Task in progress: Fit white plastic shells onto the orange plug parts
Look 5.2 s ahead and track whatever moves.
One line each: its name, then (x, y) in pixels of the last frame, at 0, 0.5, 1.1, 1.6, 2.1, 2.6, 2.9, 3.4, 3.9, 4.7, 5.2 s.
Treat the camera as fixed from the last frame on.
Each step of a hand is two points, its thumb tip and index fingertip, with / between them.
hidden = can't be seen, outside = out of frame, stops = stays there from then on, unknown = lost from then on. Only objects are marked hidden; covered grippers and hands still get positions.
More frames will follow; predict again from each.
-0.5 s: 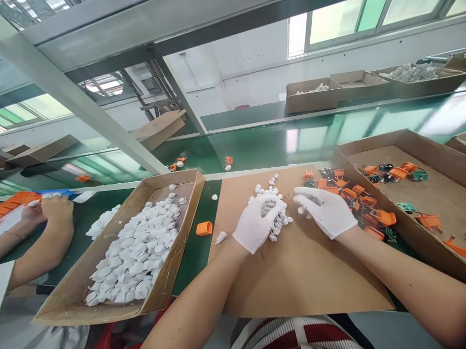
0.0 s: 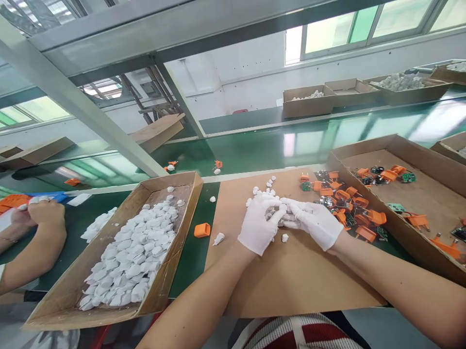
orange plug with circuit board: (305, 180) (305, 180) (282, 181) (288, 196) (293, 204) (286, 194) (275, 209) (283, 211) (286, 220) (290, 205) (282, 200)
left hand: (283, 209)/(284, 211) (279, 208)/(276, 189) (283, 204)/(277, 188) (279, 205)/(284, 198) (281, 208)/(294, 214) (272, 204)/(271, 186) (270, 200)/(269, 191) (279, 209)/(277, 198) (286, 213)/(291, 215) (274, 203)/(282, 196) (273, 201)/(279, 194)
right hand: (287, 204)/(277, 202) (304, 178)/(305, 170) (279, 174)/(278, 180) (292, 201)/(287, 202) (300, 210)/(289, 214) (299, 200)/(288, 196) (296, 185)/(297, 169) (280, 203)/(277, 197) (283, 210)/(278, 204) (293, 187)/(290, 184) (289, 193)/(286, 188)

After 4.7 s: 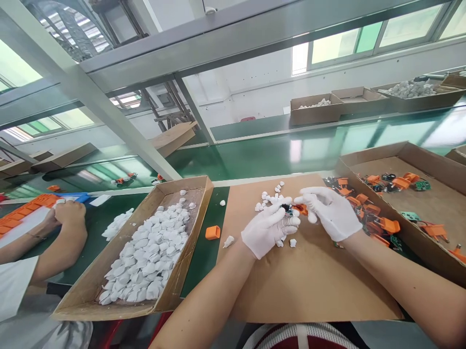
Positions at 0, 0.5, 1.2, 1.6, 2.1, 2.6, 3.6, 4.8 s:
orange plug with circuit board: (299, 209) (291, 204) (290, 210) (291, 213) (286, 210) (291, 218) hidden hidden
white plastic shell: hidden hidden hidden (294, 210) (286, 206) hidden hidden (285, 216)
left hand: (283, 207)/(291, 201) (282, 205)/(288, 199) (292, 209)/(297, 211) (290, 210)/(295, 213) (285, 208)/(292, 207) (294, 214)/(296, 221) (290, 208)/(294, 220) (285, 204)/(291, 213)
right hand: (302, 192)/(299, 189) (298, 197)/(294, 193) (300, 207)/(290, 203) (301, 210)/(291, 202) (295, 222)/(283, 195) (292, 213)/(282, 208) (285, 218)/(276, 207) (274, 232)/(281, 197)

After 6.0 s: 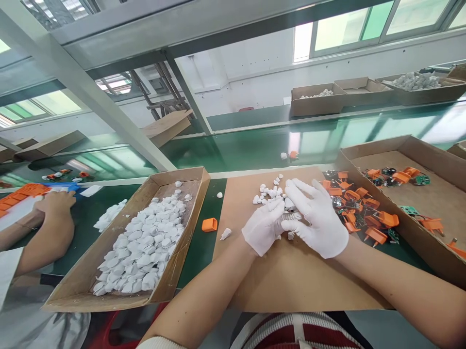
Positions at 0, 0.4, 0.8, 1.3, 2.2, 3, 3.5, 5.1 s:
orange plug with circuit board: hidden hidden hidden hidden hidden hidden (259, 179) (221, 161)
white plastic shell: (289, 204) hidden hidden hidden hidden (288, 217) (264, 189) (211, 166)
left hand: (288, 203)/(300, 201) (299, 208)/(304, 205) (290, 204)/(298, 202) (286, 202)/(295, 215) (286, 198)/(291, 199) (289, 203)/(289, 207) (260, 186)/(256, 185) (286, 206)/(293, 201)
right hand: (283, 223)/(278, 189) (293, 199)/(283, 197) (274, 231)/(278, 191) (288, 210)/(275, 198) (274, 224)/(281, 191) (274, 225)/(272, 194) (293, 198)/(295, 183) (296, 199)/(276, 205)

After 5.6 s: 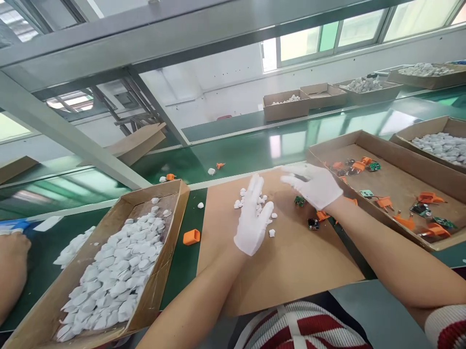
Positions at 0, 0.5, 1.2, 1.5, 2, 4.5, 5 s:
orange plug with circuit board: (300, 201) (276, 199) (274, 199) (270, 191) (268, 191) hidden hidden
orange plug with circuit board: hidden (286, 200) (276, 221) (271, 221) stops
left hand: (275, 201)/(267, 184) (281, 212)/(271, 189) (272, 201)/(277, 195) (262, 195)/(270, 192) (258, 193)/(263, 186) unknown
right hand: (282, 180)/(282, 176) (278, 188)/(284, 197) (278, 183)/(281, 194) (268, 205)/(264, 201) (277, 182)/(273, 179) unknown

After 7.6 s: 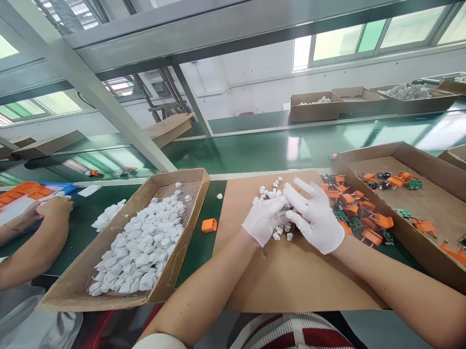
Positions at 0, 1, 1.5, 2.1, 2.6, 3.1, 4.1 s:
white plastic shell: hidden hidden hidden hidden (296, 205) (298, 205) (290, 217)
left hand: (287, 195)/(291, 204) (298, 209)/(295, 219) (300, 208)/(302, 212) (302, 212)/(305, 213) (292, 203)/(304, 210) (296, 204)/(299, 209) (296, 202)/(299, 207)
right hand: (290, 211)/(284, 186) (284, 219)/(275, 196) (287, 220)/(278, 203) (297, 215)/(284, 204) (293, 224)/(288, 180) (296, 203)/(281, 195) (276, 228)/(288, 186)

